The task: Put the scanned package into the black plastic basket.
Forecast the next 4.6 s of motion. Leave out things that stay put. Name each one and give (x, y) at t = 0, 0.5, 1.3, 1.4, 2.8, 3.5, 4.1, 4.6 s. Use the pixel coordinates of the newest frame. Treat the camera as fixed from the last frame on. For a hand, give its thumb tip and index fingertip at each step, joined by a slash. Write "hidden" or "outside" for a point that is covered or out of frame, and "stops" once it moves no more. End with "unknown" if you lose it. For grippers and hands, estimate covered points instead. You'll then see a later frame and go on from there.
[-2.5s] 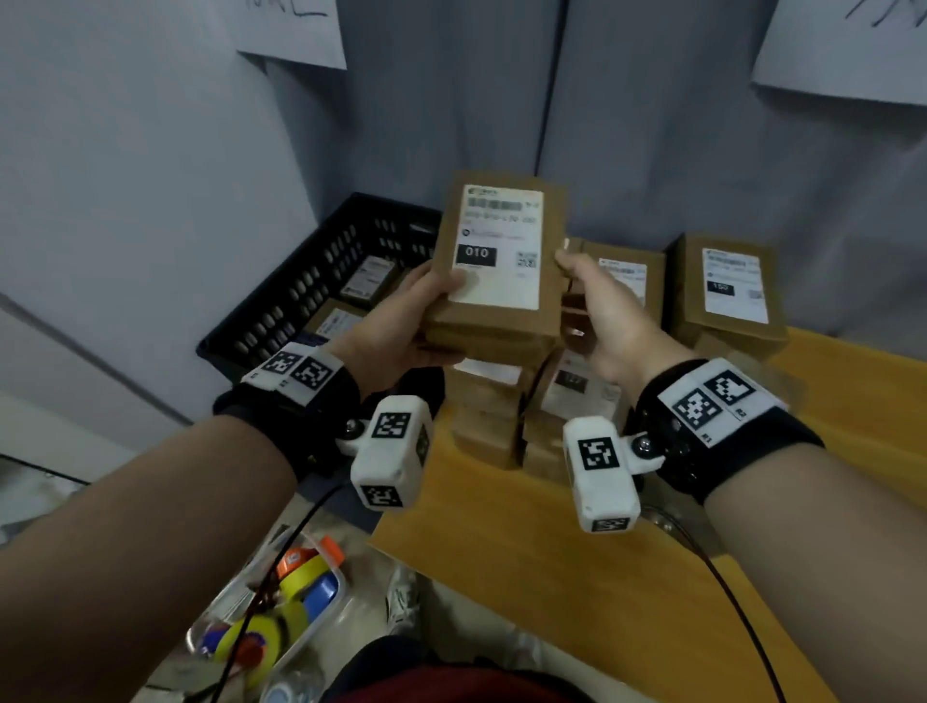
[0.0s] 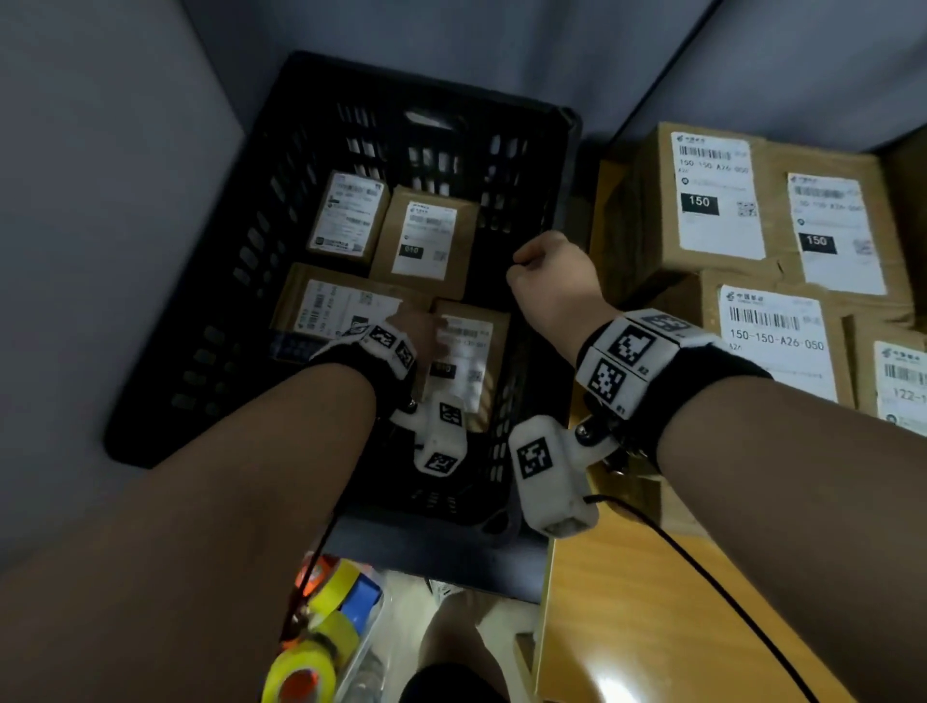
flat cardboard box labeled 150: (768, 341) (768, 341) (772, 397) (763, 387) (290, 417) (317, 428) stops
cardboard box labeled 122: (895, 380) (895, 380) (895, 380) (895, 380) (895, 380) (895, 380) (895, 380) (816, 424)
left hand: (440, 339)/(430, 326) (547, 212)/(513, 192) (810, 450)/(696, 416) (798, 449)/(668, 404) (219, 351)/(203, 313) (250, 301)/(247, 282) (656, 262)/(640, 252) (796, 385)/(767, 416)
right hand: (517, 259)/(517, 249) (726, 227)/(698, 211) (916, 373)/(907, 342) (911, 357)/(925, 326) (323, 406)/(343, 382) (360, 352)/(371, 360) (860, 261)/(837, 233) (886, 424)/(884, 442)

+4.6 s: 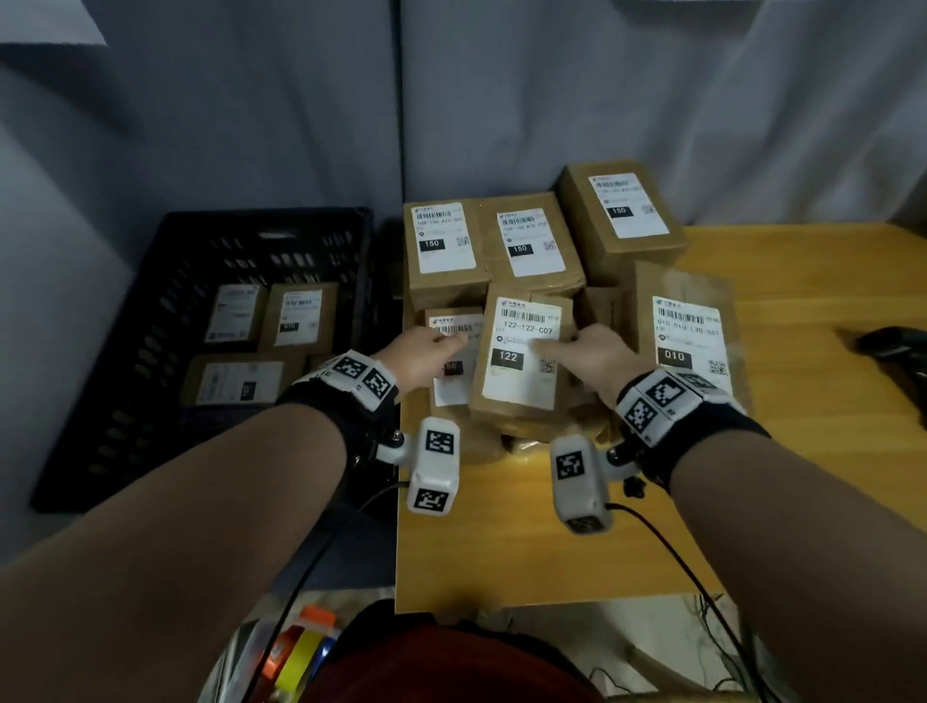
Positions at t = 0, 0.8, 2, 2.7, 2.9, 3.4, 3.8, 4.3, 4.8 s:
cardboard box labeled 122: (523, 357) (277, 290) (214, 291) stops
small cardboard box labeled 150: (443, 249) (443, 249) (443, 249) (428, 249) (418, 243) (366, 178) (272, 207) (283, 274) (269, 279)
left hand: (468, 331)/(461, 354) (229, 300)/(237, 296) (233, 269)/(235, 263) (400, 265)/(399, 277) (388, 267)/(385, 271) (316, 233)/(317, 210) (215, 252)/(222, 227) (202, 288)/(207, 284) (187, 300)/(191, 294)
right hand: (531, 340)/(549, 354) (261, 295)/(307, 272) (313, 240)/(309, 234) (414, 263)/(472, 254) (413, 242)/(447, 244) (360, 198)/(385, 182) (275, 233)/(290, 231) (284, 278)/(306, 279) (269, 288)/(281, 275)

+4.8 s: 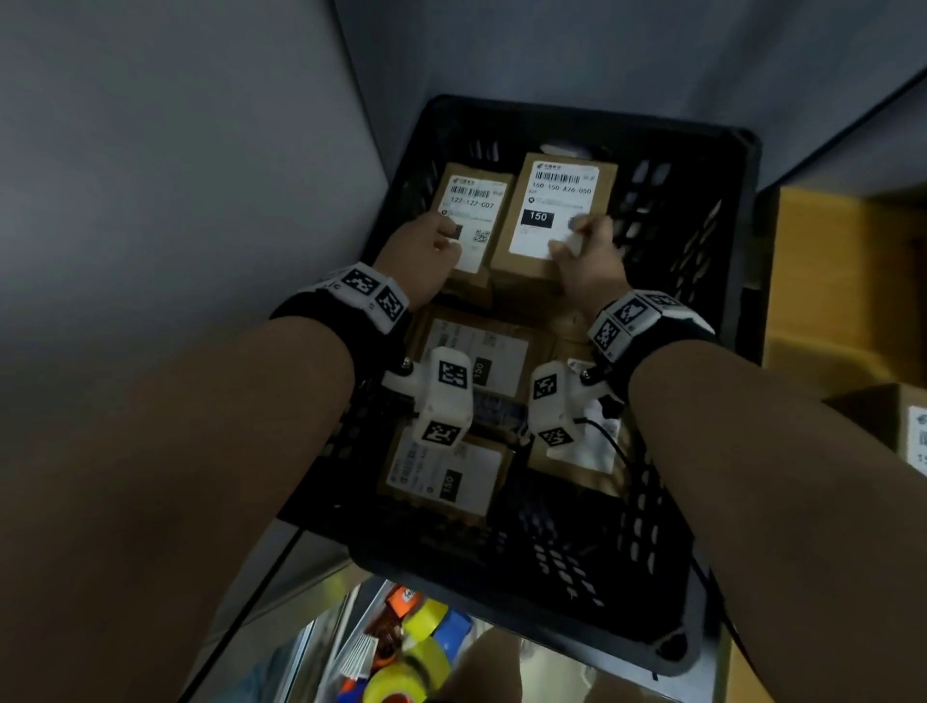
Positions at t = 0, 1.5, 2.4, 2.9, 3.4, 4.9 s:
wide cardboard box labeled 150: hidden outside outside (785, 131) (500, 318) (428, 356)
left hand: (454, 243)/(452, 230) outside outside (588, 276)/(577, 264) (447, 353)/(425, 335) (807, 373)/(786, 344)
right hand: (555, 242)/(571, 223) outside outside (871, 189)/outside (537, 396)/(555, 350) outside

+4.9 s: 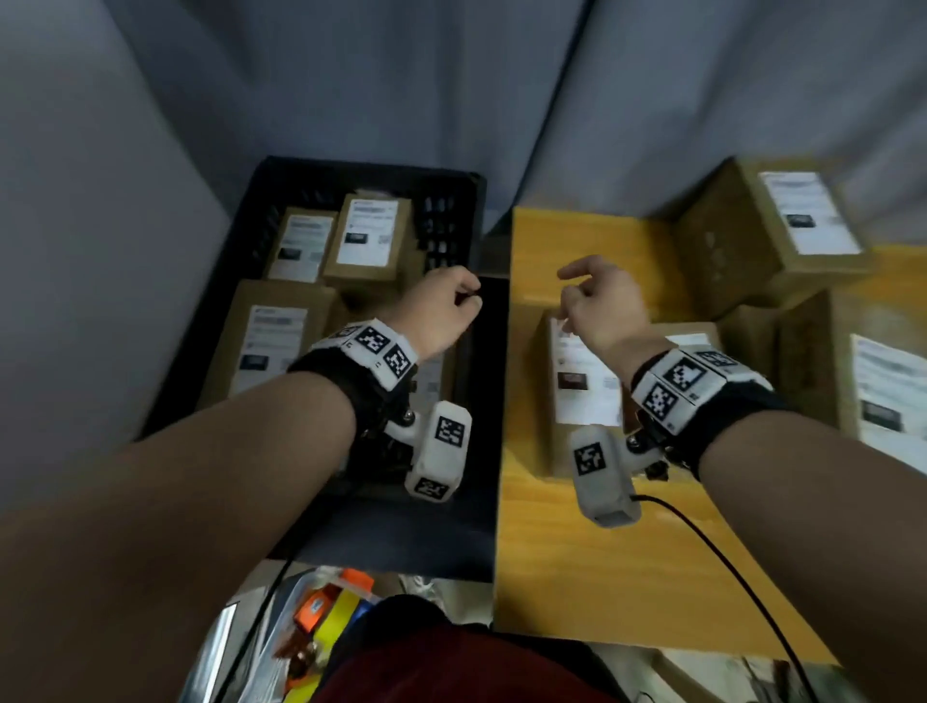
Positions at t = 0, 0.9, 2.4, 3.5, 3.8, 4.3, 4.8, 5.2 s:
narrow cardboard box labeled 150: (584, 388) (593, 362) (438, 254) stops
large cardboard box labeled 010: (869, 384) (869, 384) (869, 384) (869, 384) (869, 384) (806, 396) (678, 335) (678, 335)
left hand: (480, 296)/(478, 285) (596, 364)/(568, 339) (444, 272)/(429, 301) (503, 255)/(494, 270) (665, 256)/(644, 266) (720, 318)/(626, 300) (663, 231)/(613, 240) (709, 226)/(669, 218)
right hand: (573, 288)/(558, 275) (626, 316)/(636, 314) (504, 251)/(515, 242) (574, 268)/(576, 256) (793, 245)/(811, 220) (838, 308)/(808, 337) (765, 231)/(787, 241) (747, 254)/(813, 211)

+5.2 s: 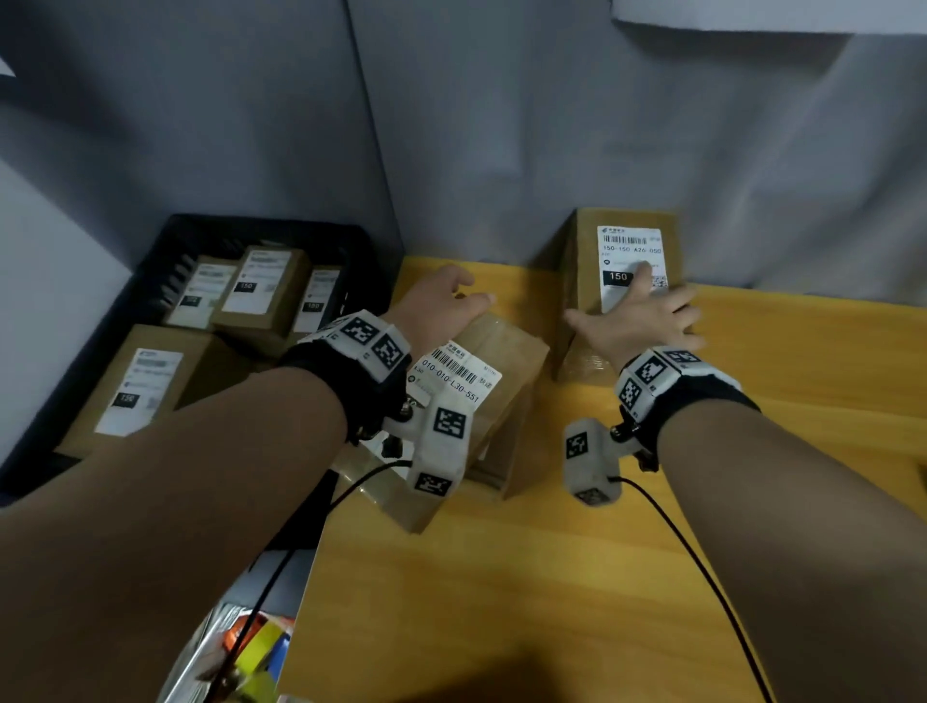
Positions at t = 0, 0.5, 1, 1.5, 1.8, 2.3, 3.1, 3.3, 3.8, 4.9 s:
large cardboard box labeled 010: (449, 406) (449, 406) (449, 406) (449, 406) (449, 406) (449, 406) (449, 406) (449, 406) (421, 410) (271, 287)
large cardboard box labeled 150: (624, 283) (605, 261) (239, 164) (124, 296) (180, 376) (221, 447) (204, 444) stops
left hand: (490, 294)/(473, 281) (421, 302)/(410, 293) (212, 240)/(258, 259) (70, 288)/(132, 309) (126, 338)/(152, 341) (203, 412)/(205, 392) (228, 345)/(230, 319) (307, 355)/(318, 347) (394, 414)/(385, 423) (225, 290)/(237, 296)
right hand: (566, 317)/(643, 272) (552, 313)/(599, 234) (242, 295)/(252, 176) (96, 311)/(147, 255) (176, 320)/(254, 299) (254, 401)/(273, 383) (263, 320)/(276, 320) (376, 307)/(382, 302) (474, 340)/(470, 319) (324, 308)/(327, 289)

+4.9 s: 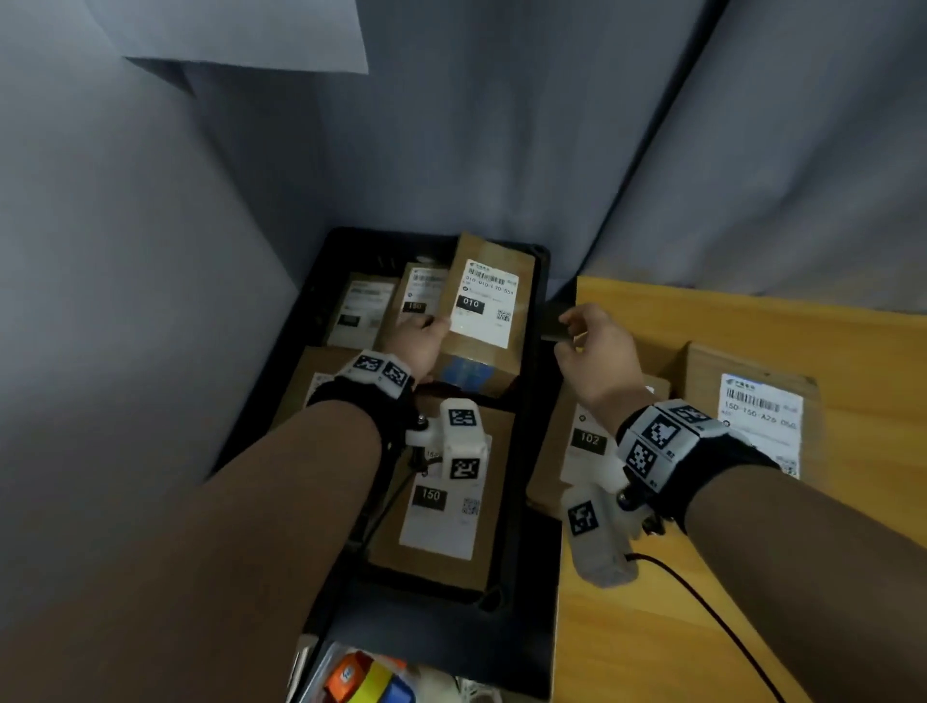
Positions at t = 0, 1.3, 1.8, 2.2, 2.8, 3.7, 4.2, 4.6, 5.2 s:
cardboard box labeled 102: (587, 449) (636, 455) (644, 472) (622, 417) (378, 307) (356, 288) stops
taped cardboard box labeled 150: (753, 417) (753, 417) (753, 417) (753, 417) (753, 417) (753, 417) (753, 417) (753, 417) (736, 435)
left hand: (447, 315)/(440, 320) (620, 486)/(564, 463) (640, 508)/(586, 492) (574, 477)/(570, 488) (334, 338)/(333, 322) (298, 313)/(295, 301) (330, 292)/(324, 276) (538, 378)/(558, 381) (736, 471)/(671, 455)
right hand: (565, 338)/(562, 317) (736, 429)/(711, 420) (728, 462)/(716, 425) (658, 461)/(679, 364) (398, 333)/(429, 273) (353, 309)/(378, 286) (407, 283)/(405, 273) (657, 387)/(642, 380) (832, 460)/(826, 470)

